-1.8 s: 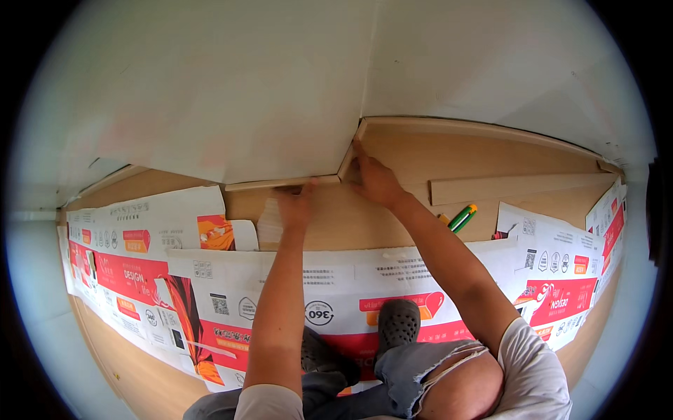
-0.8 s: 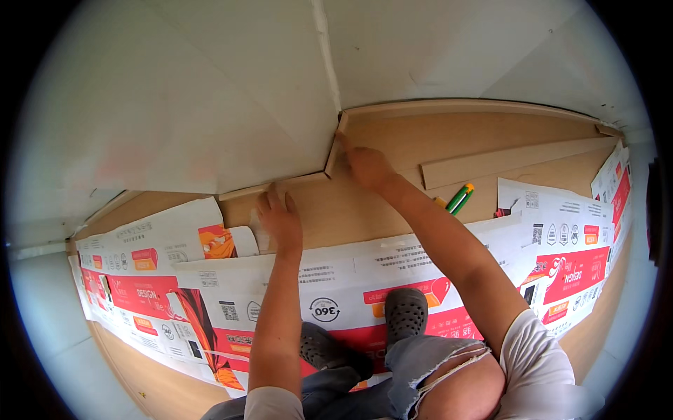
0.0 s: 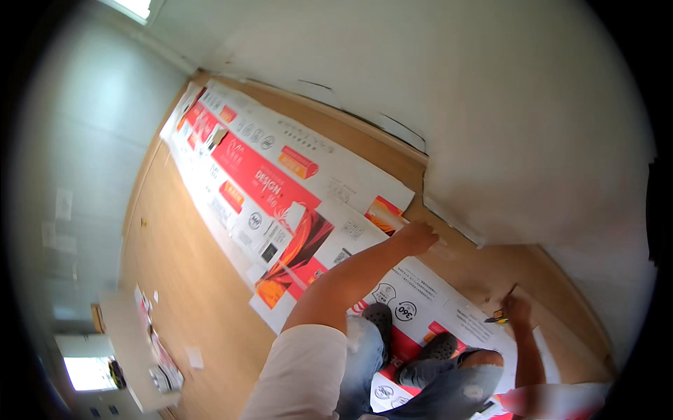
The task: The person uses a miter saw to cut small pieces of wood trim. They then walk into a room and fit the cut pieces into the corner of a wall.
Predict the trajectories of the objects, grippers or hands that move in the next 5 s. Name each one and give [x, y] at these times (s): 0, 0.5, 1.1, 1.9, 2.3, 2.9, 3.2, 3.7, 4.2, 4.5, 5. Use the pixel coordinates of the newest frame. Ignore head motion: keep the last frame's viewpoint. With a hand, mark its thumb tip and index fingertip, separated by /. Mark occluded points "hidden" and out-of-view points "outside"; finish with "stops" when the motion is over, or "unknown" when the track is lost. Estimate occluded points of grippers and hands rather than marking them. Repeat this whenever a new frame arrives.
longer wood trim piece: [433, 240] outside outside outside outside outside outside outside outside outside [142, 417]
shorter wood trim piece: [509, 297] outside [305, 398] [133, 339] [136, 380] [155, 381] [135, 398] [152, 412] [140, 405] [127, 397] [133, 397]
left hand: [421, 247]/[425, 241] outside outside outside outside outside outside outside outside outside [139, 415]/[143, 416]
right hand: [502, 303]/[505, 304] outside [308, 406]/[318, 398] [136, 345]/[135, 338] [135, 380]/[134, 376] [154, 383]/[155, 378] [135, 400]/[135, 396] [151, 413]/[152, 409] [139, 407]/[140, 404] [126, 398]/[127, 395] [133, 400]/[134, 399]

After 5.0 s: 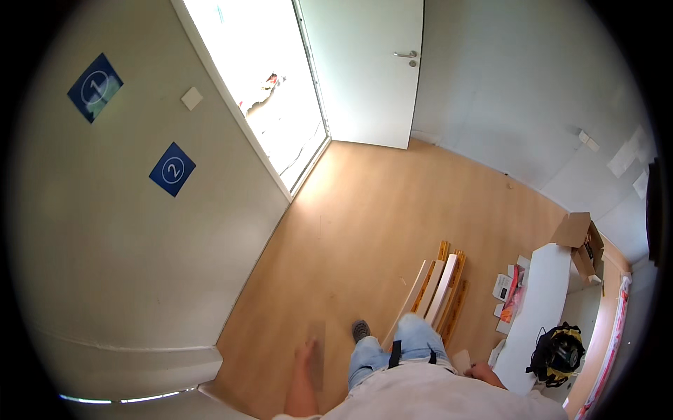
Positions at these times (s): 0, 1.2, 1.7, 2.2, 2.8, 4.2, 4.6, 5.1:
longer wood trim piece: [316, 355] [287, 140] [263, 114] [242, 118] [220, 164] [231, 186] stops
shorter wood trim piece: [462, 362] [371, 138] [337, 119] [292, 97] [249, 121] [220, 158] stops
small pale wood offcut: hidden hidden hidden hidden hidden [214, 163] [226, 168] [234, 168]
left hand: [307, 341]/[301, 340] [287, 143]/[285, 147] [266, 113]/[264, 118] [243, 117]/[241, 122] [223, 163]/[221, 165] [218, 165]/[217, 167] [223, 167]/[224, 170] [217, 167]/[216, 168]
right hand: [459, 370]/[463, 369] [374, 140]/[377, 139] [340, 117]/[344, 117] [294, 95]/[297, 95] [251, 116]/[252, 116] [225, 154]/[224, 153] stops

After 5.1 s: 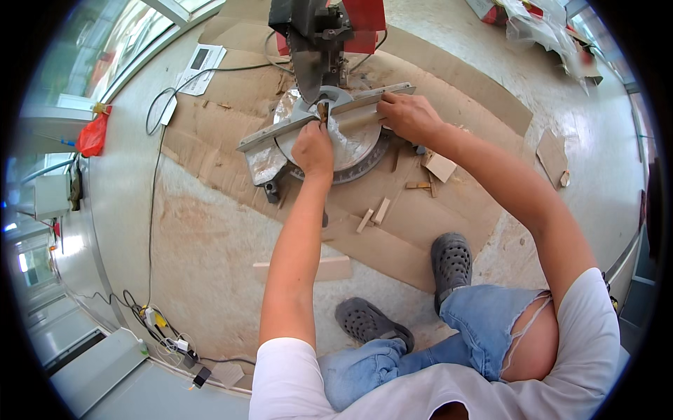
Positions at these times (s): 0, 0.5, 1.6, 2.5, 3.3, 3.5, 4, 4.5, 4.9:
shorter wood trim piece: [357, 118] [356, 109] [360, 103] [369, 99] [369, 100] [363, 102] [355, 105] stops
thin brown wood sliver: [323, 113] [281, 174] stops
left hand: [325, 125]/[319, 126] [284, 187]/[275, 183] [316, 209]/[303, 196] [316, 202]/[273, 184] [316, 201]/[276, 184] [313, 203]/[271, 186] stops
right hand: [385, 120]/[389, 113] [383, 109]/[383, 99] [385, 103]/[391, 87] [389, 101]/[396, 86] [391, 101]/[399, 87] [386, 103]/[393, 88] [379, 106]/[384, 87] stops

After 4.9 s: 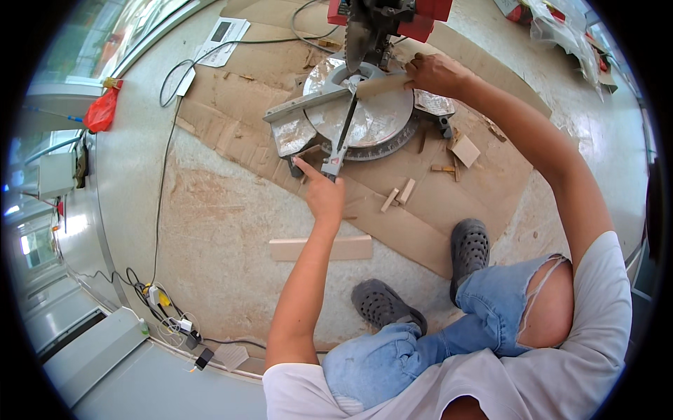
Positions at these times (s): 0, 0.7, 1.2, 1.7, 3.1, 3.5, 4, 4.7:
shorter wood trim piece: [384, 85] [385, 84] [384, 85] [382, 84] [397, 83] [395, 79] [387, 81] [385, 81]
red and silver miter saw: [359, 81] [360, 79] [359, 80] [359, 76] [383, 113] stops
left hand: [337, 181]/[293, 160] [337, 179]/[293, 157] [338, 182]/[295, 159] [335, 177]/[294, 158] outside outside outside outside

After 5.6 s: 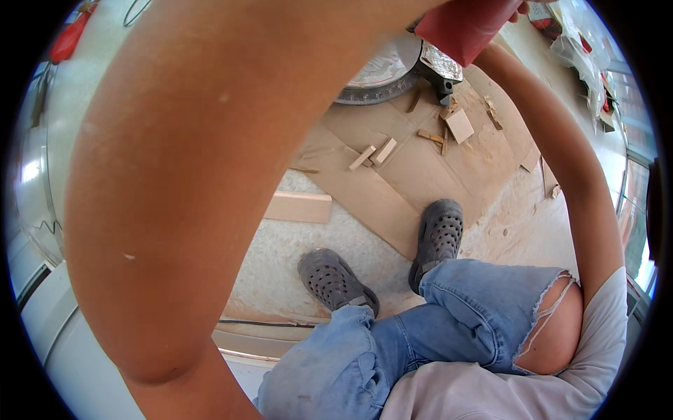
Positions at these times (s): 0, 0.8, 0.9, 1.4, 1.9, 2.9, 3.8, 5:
shorter wood trim piece: hidden hidden hidden hidden [417, 25] [400, 25] hidden [434, 82]
red and silver miter saw: [387, 58] [359, 19] [359, 19] [344, 20] [403, 56] [382, 52] [340, 24] [357, 21]
right hand: [420, 21]/[415, 7] [433, 32]/[428, 15] [433, 31]/[428, 15] [431, 34]/[424, 17] [414, 31]/[429, 23] [418, 30]/[424, 18] [426, 30]/[418, 19] [450, 97]/[454, 85]

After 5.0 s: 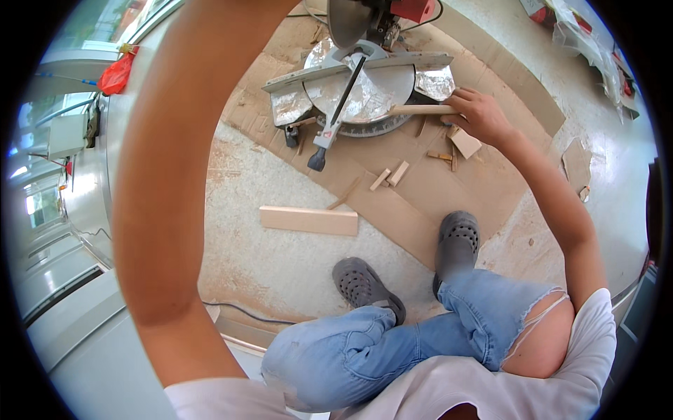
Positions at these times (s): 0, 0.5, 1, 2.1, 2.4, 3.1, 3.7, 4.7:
longer wood trim piece: [309, 220] [310, 222] [259, 152] [296, 83] [297, 83] [297, 82] [295, 82] [300, 79]
shorter wood trim piece: [423, 109] [408, 209] [397, 210] stops
right hand: [450, 118]/[451, 106] [412, 187]/[421, 176] [327, 168]/[334, 175] [389, 175]/[388, 165] [412, 163]/[408, 154] [420, 155]/[417, 150] [429, 150]/[427, 147] [485, 84]/[484, 84]

